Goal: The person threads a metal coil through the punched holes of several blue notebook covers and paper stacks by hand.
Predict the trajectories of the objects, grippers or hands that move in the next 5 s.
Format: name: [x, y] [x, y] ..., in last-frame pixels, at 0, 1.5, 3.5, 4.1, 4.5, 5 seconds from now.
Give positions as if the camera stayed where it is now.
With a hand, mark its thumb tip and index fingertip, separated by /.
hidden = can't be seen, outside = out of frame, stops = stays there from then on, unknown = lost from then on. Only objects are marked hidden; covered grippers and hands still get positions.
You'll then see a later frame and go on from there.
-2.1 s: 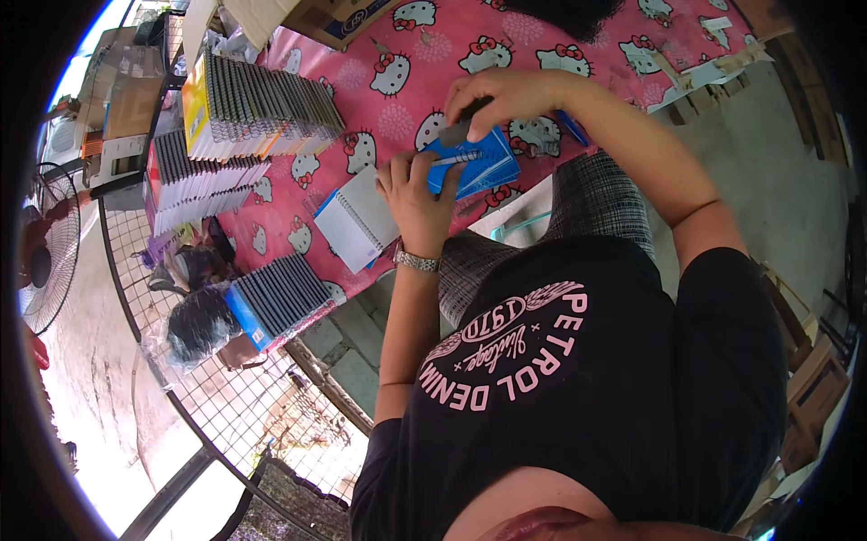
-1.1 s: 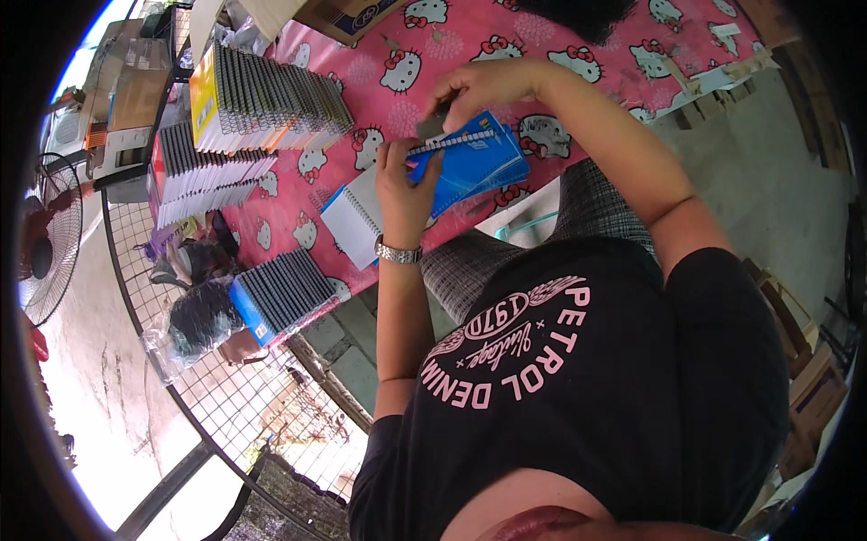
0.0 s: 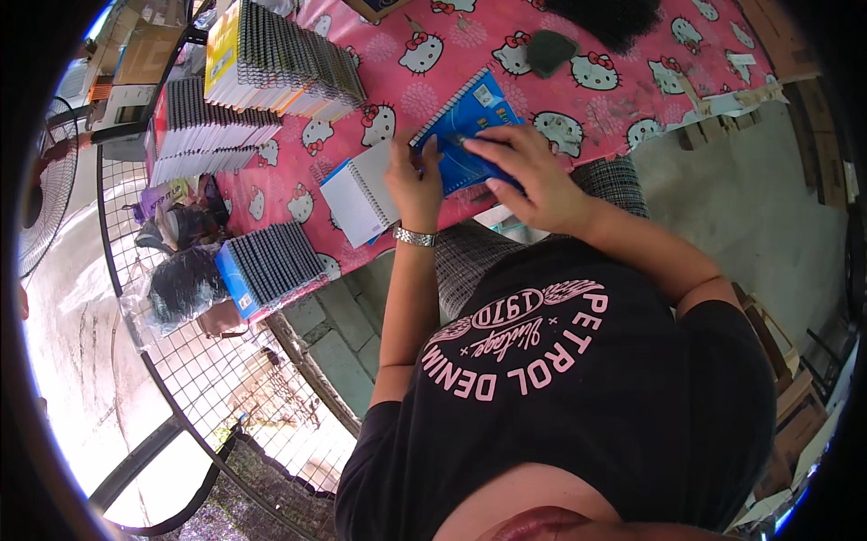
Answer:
blue-handled cutting pliers: [485, 157] [402, 237] [605, 108] stops
blue pocket notebook: [461, 124] [321, 199] [349, 200] stops
left hand: [430, 137]/[420, 131] [322, 228]/[325, 235] [473, 145]/[470, 130] [478, 143]/[470, 131] [486, 143]/[476, 131] [477, 155]/[470, 140]
right hand: [494, 183]/[474, 141] [423, 259]/[401, 245] [511, 126]/[493, 113] [518, 134]/[499, 123] [525, 138]/[502, 125] [497, 98]/[488, 82]

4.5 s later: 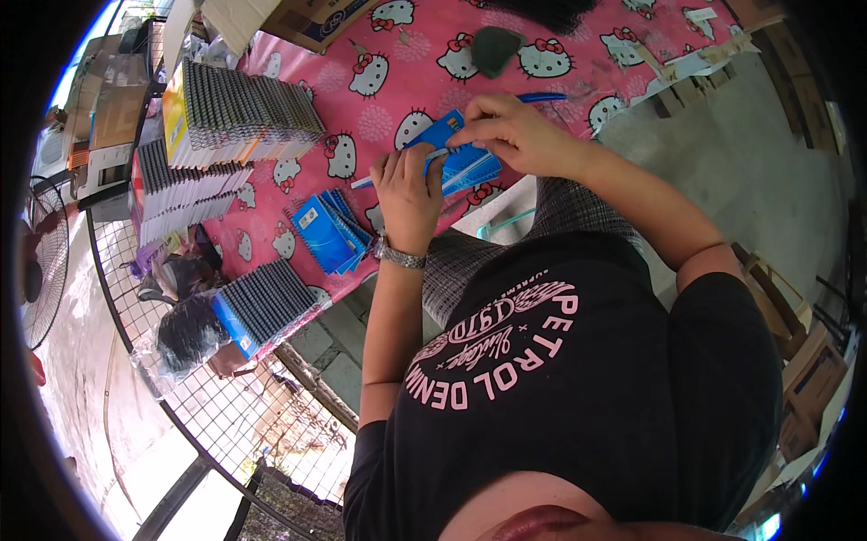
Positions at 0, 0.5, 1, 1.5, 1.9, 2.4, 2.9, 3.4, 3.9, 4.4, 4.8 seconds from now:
dark rubber pad: [494, 49] [494, 49] [465, 44] [456, 50] [449, 129] [432, 137] [405, 144] [374, 145] [457, 62] stops
blue-handled cutting pliers: [536, 100] [536, 100] [536, 100] [536, 100] [536, 100] [536, 100] [536, 100] [536, 100] [536, 100] [529, 92] [410, 193]
blue pocket notebook: [433, 157] [421, 171] [404, 175] [421, 158] [423, 157] [418, 159] [414, 157] [402, 153] [396, 139] [404, 136] [407, 130]
left hand: [441, 156]/[429, 147] [436, 170]/[426, 157] [421, 170]/[418, 160] [428, 160]/[405, 153] [425, 157]/[400, 149] [422, 160]/[392, 149] [401, 162]/[375, 148] [378, 161]/[356, 148] [358, 162]/[354, 156] [371, 168]/[364, 158] [385, 171]/[382, 165]
right hand: [480, 145]/[453, 136] [445, 110]/[435, 94] [481, 96]/[480, 62] [473, 67]/[464, 51] [458, 154]/[431, 138] [444, 143]/[433, 145] [425, 142]/[413, 134] [388, 141]/[385, 139] [466, 103]/[463, 84] [497, 129]/[510, 79] [439, 210]/[415, 163]

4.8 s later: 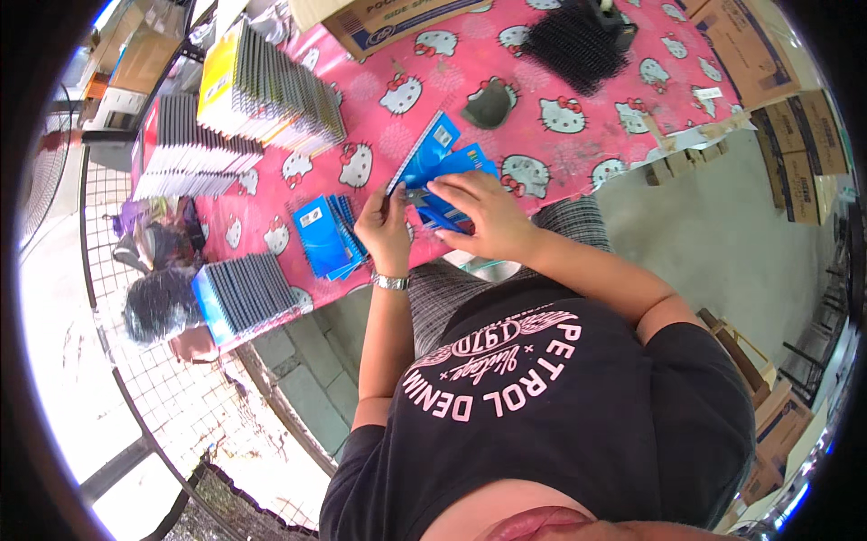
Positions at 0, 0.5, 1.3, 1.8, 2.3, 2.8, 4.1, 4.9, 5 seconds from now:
blue-handled cutting pliers: [433, 208] [429, 214] [541, 157] stops
blue pocket notebook: [425, 154] [418, 159] [325, 233] stops
black spiral coil: hidden hidden hidden [509, 142] [500, 187] [512, 167] [485, 169] hidden hidden
left hand: [398, 189]/[395, 182] [383, 203]/[378, 188] [439, 209]/[434, 187] [450, 211]/[456, 197] [441, 204]/[456, 188] [422, 191]/[433, 168] [450, 176]/[443, 164] stops
right hand: [445, 233]/[433, 185] [451, 228]/[435, 200] [558, 71]/[561, 64] [516, 148]/[507, 135] [504, 216]/[491, 186] [507, 161]/[491, 150] [478, 177]/[468, 162] [472, 183]/[460, 154] [465, 182]/[455, 155]

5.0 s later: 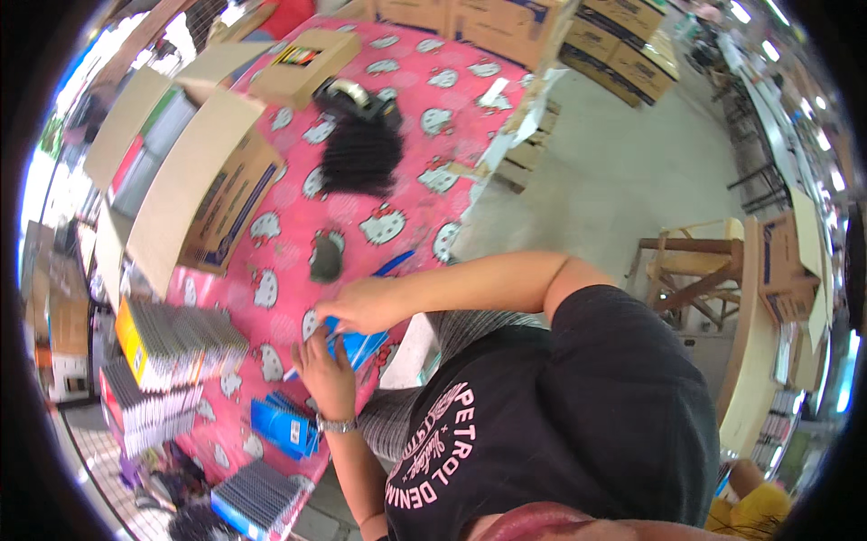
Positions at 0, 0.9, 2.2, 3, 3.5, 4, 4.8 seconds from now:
dark rubber pad: [327, 257] [323, 337] [313, 337] [317, 273] stops
blue-handled cutting pliers: [392, 265] [392, 265] [392, 265] [392, 265] [371, 331] [318, 375] [362, 311]
blue pocket notebook: [332, 342] [330, 352] [332, 341] [328, 335] [328, 334] [328, 328] [273, 424]
left hand: [336, 339]/[325, 329] [336, 352]/[319, 345] [319, 358]/[302, 349] [308, 355]/[301, 353] [311, 359]/[304, 355] [316, 365]/[306, 358] [291, 429]/[274, 432]
right hand: [343, 335]/[324, 319] [337, 345]/[317, 343] [331, 343]/[310, 339] [332, 284]/[319, 259] [379, 341]/[351, 319] [347, 378]/[320, 361] [370, 190]/[367, 177]

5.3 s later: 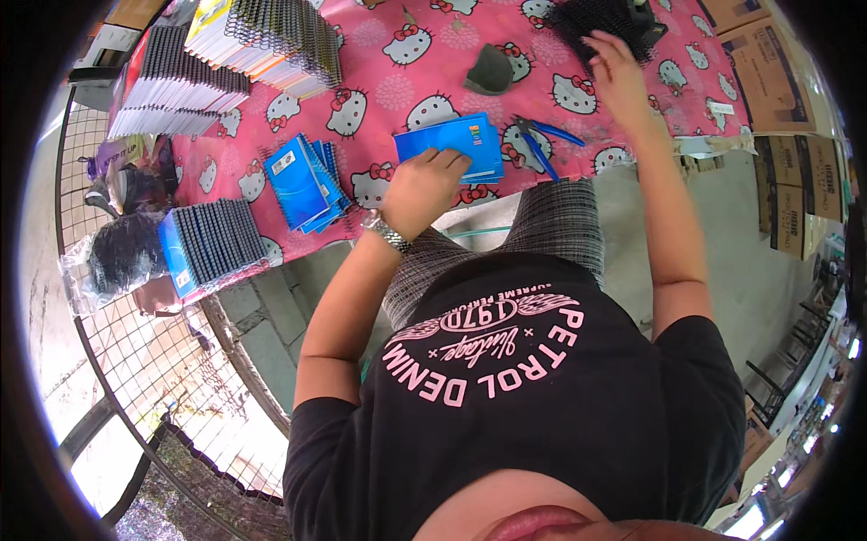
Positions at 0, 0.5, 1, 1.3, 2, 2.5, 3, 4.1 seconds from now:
black spiral coil: [597, 57] [531, 133] [520, 136] [510, 155] [511, 113] [499, 129] [493, 140] hidden
left hand: [456, 180]/[467, 162] [450, 177]/[465, 163] [447, 167]/[461, 152] [438, 157]/[457, 137] [426, 149]/[439, 120] [435, 148]/[447, 124] [451, 145]/[448, 130] [460, 154]/[458, 139]
right hand: [597, 60]/[586, 40] [525, 139]/[517, 120] [513, 140]/[502, 121] [498, 166]/[494, 146] [494, 119]/[492, 96] [492, 135]/[481, 109] [489, 146]/[474, 125] [486, 91]/[484, 69]

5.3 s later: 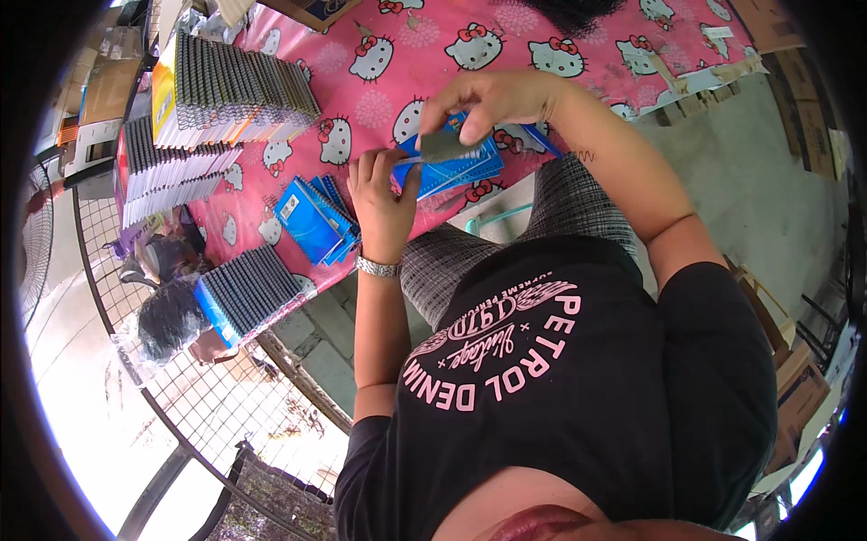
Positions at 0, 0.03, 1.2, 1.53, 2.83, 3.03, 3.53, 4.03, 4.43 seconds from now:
dark rubber pad: [442, 143] [437, 152] [426, 131] [413, 129] [464, 65] stops
blue-handled cutting pliers: [538, 137] [538, 137] [538, 137] [538, 137] [441, 179] [530, 102] [545, 107] stops
blue pocket notebook: [433, 161] [434, 164] [438, 156] [435, 153] [374, 146] [304, 223] [311, 227] stops
blue pocket notebook: hidden hidden hidden hidden [428, 161] [428, 161] [430, 152] [428, 138] [428, 153]
black spiral coil: [454, 158] [451, 164] [437, 151] [433, 147] [372, 141] [303, 217] hidden hidden hidden
left hand: [414, 169]/[401, 152] [414, 169]/[401, 152] [416, 163]/[404, 146] [414, 157]/[399, 141] [347, 182]/[338, 176] [271, 209]/[270, 202] [460, 184]/[463, 161] [431, 146]/[429, 125] [441, 159]/[440, 140]
right hand: [459, 149]/[428, 144] [457, 148]/[425, 143] [449, 136]/[416, 133] [436, 130]/[413, 122] [462, 190]/[441, 144] [529, 106]/[522, 74] [533, 11]/outside [460, 170]/[452, 121] [477, 142]/[460, 131]

